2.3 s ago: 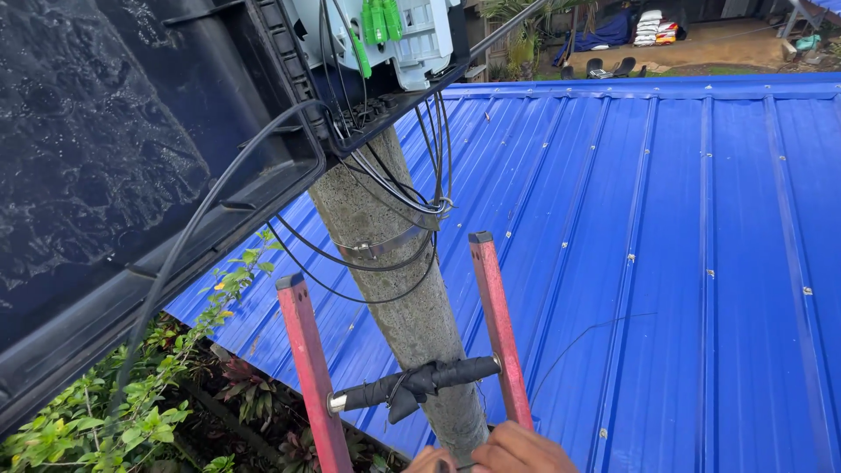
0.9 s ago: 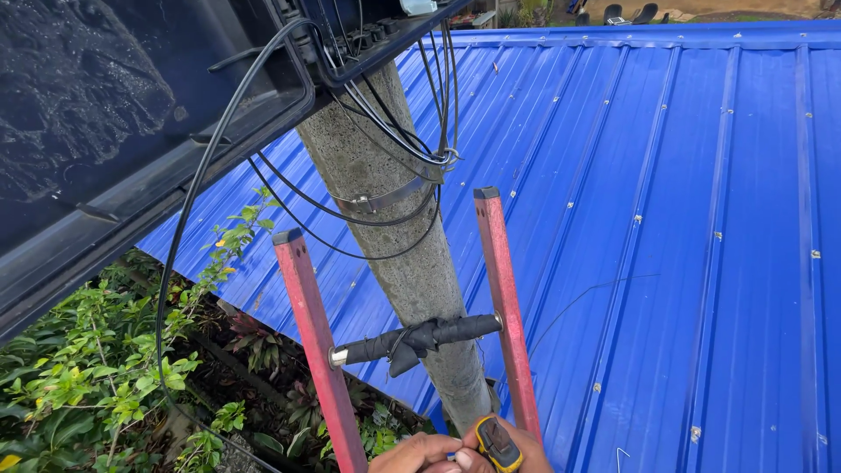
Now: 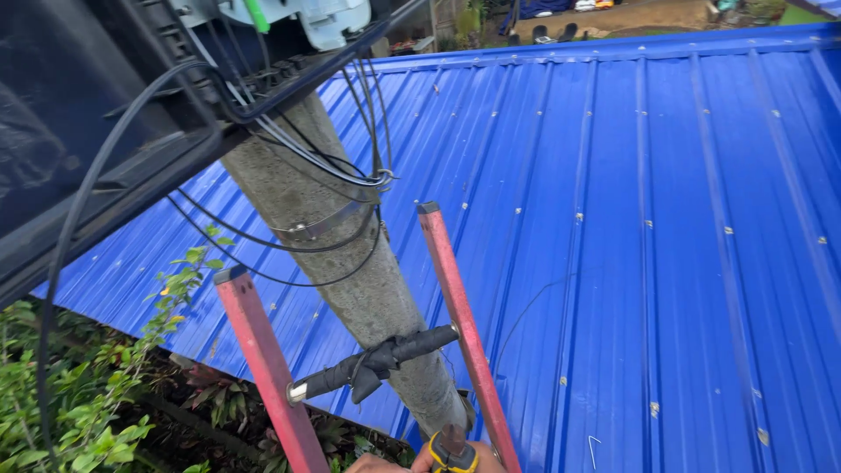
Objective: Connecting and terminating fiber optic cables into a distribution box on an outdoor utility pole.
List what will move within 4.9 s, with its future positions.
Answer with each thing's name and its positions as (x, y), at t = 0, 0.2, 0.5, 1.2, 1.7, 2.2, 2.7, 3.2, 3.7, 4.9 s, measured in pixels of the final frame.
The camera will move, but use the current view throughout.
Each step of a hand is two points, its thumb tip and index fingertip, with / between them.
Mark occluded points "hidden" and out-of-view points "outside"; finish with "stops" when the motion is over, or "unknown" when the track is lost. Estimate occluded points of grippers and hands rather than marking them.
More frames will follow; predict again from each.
yellow and black cutting pliers: (429, 451) (424, 451) (434, 455) outside (491, 454) (505, 422) (489, 428) (499, 418) (509, 432) (441, 459)
black fiber optic drop cable: hidden hidden hidden (81, 384) (62, 433) (7, 469) (34, 455) outside outside outside

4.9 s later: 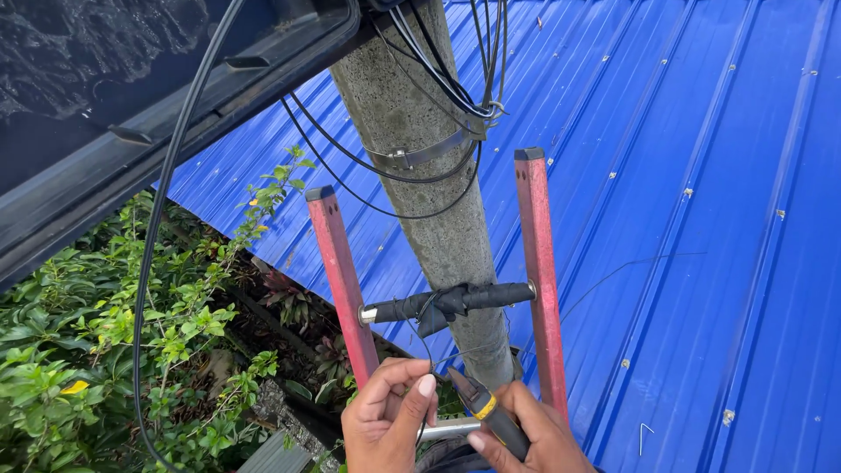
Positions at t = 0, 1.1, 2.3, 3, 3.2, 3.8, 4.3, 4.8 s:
yellow and black cutting pliers: (486, 409) (480, 412) (521, 366) (483, 413) (482, 414) (480, 417) (477, 415) (539, 345)
black fiber optic drop cable: (137, 355) (169, 347) (130, 362) (94, 388) (103, 388) (115, 384) (158, 384) (181, 374)
left hand: (427, 383)/(427, 368) (436, 392)/(435, 375) (444, 399)/(440, 390) (434, 398)/(429, 378) (435, 398)/(431, 378) (436, 399)/(433, 379) (437, 395)/(430, 382) (404, 364)/(403, 357)
right hand: (475, 438)/(492, 406) (470, 436)/(476, 405) (477, 393)/(492, 360) (470, 438)/(470, 397) (470, 439)/(474, 405) (471, 438)/(475, 403) (467, 439)/(474, 410) (519, 357)/(517, 347)

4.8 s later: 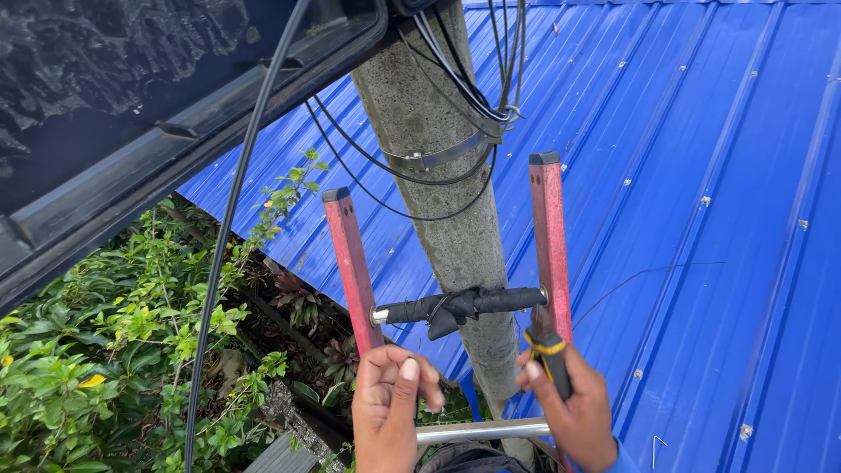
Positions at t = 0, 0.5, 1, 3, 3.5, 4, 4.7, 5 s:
yellow and black cutting pliers: (549, 352) (576, 279) (571, 283) (473, 415) (452, 394) (458, 428) (537, 367) (544, 344)
black fiber optic drop cable: (197, 368) (172, 327) (411, 213) hidden hidden hidden hidden (203, 311)
left hand: (414, 366)/(413, 359) (469, 232)/(463, 223) (554, 132)/(539, 129) unknown
right hand: (529, 364)/(527, 353) (549, 296)/(578, 299) (544, 298)/(573, 302) (473, 440)/(486, 416) (458, 420)/(468, 395) (460, 452)/(469, 423) (525, 374)/(533, 348) (545, 352)/(552, 336)

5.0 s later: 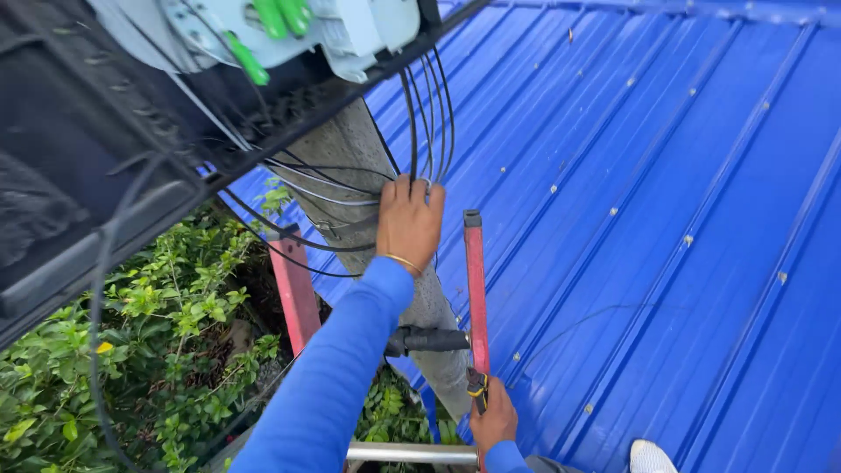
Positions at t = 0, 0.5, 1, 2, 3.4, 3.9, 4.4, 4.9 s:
yellow and black cutting pliers: (477, 389) (472, 389) (476, 391) (466, 411) outside outside outside outside
black fiber optic drop cable: (96, 388) outside outside outside outside outside outside outside
left hand: (434, 202)/(434, 193) (384, 421)/(392, 413) (355, 459)/(364, 448) outside outside outside outside outside
right hand: (477, 397)/(486, 383) (472, 403)/(483, 389) (473, 402)/(486, 392) (449, 426)/(465, 422) outside outside outside outside

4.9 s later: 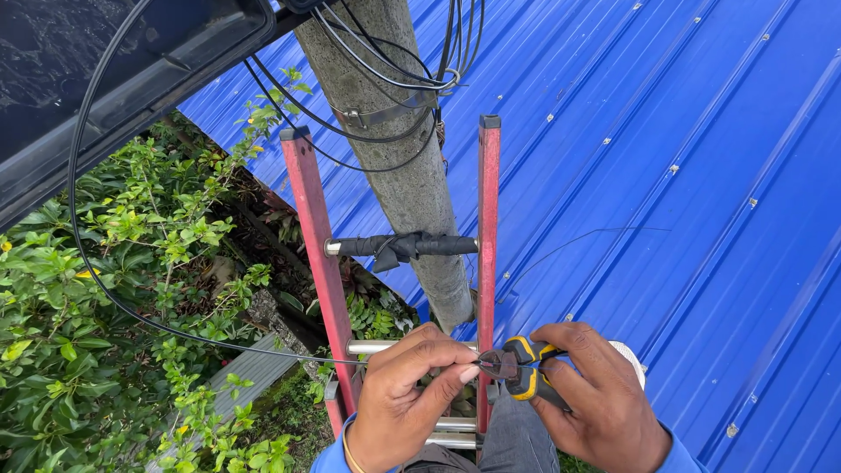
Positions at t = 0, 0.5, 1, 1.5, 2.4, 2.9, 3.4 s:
yellow and black cutting pliers: (523, 367) (523, 367) (527, 359) (494, 336) (496, 355) (499, 342) (502, 350)
black fiber optic drop cable: (105, 292) (109, 292) (120, 267) (119, 222) hidden hidden hidden
left hand: (472, 371)/(474, 359) (472, 371)/(474, 359) (454, 339)/(449, 324) (461, 144)/(459, 130) unknown
right hand: (531, 396)/(553, 377) (534, 393)/(552, 375) (525, 370)/(542, 357) (473, 352)/(500, 342) (475, 358)/(498, 352) (476, 346)/(502, 340) (479, 355)/(504, 351)

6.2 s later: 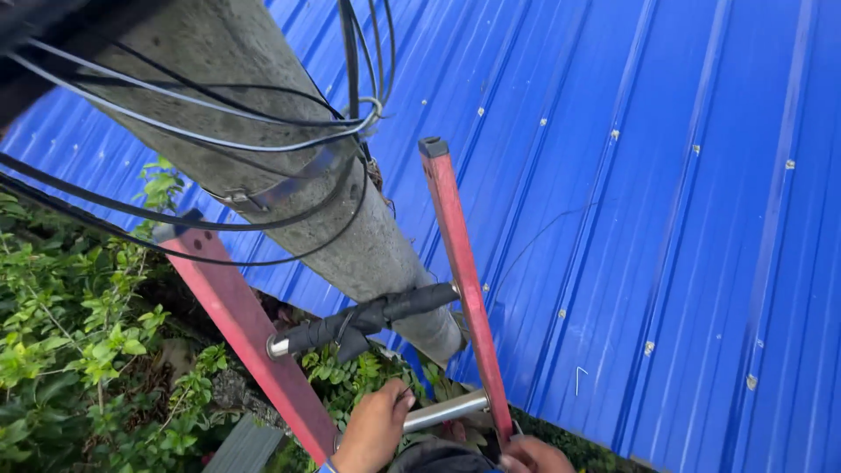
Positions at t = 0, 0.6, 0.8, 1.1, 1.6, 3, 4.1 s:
left hand: (414, 392)/(410, 388) (404, 471)/(393, 452) (402, 445)/(394, 448) (405, 430)/(394, 437) (404, 442)/(393, 440) (420, 426)/(415, 423) (424, 444)/(416, 439)
right hand: (484, 459)/(488, 444) (447, 453)/(444, 444) (447, 462)/(427, 445) outside/(434, 468) outside/(449, 470) (462, 462)/(461, 457) (466, 460)/(457, 453)

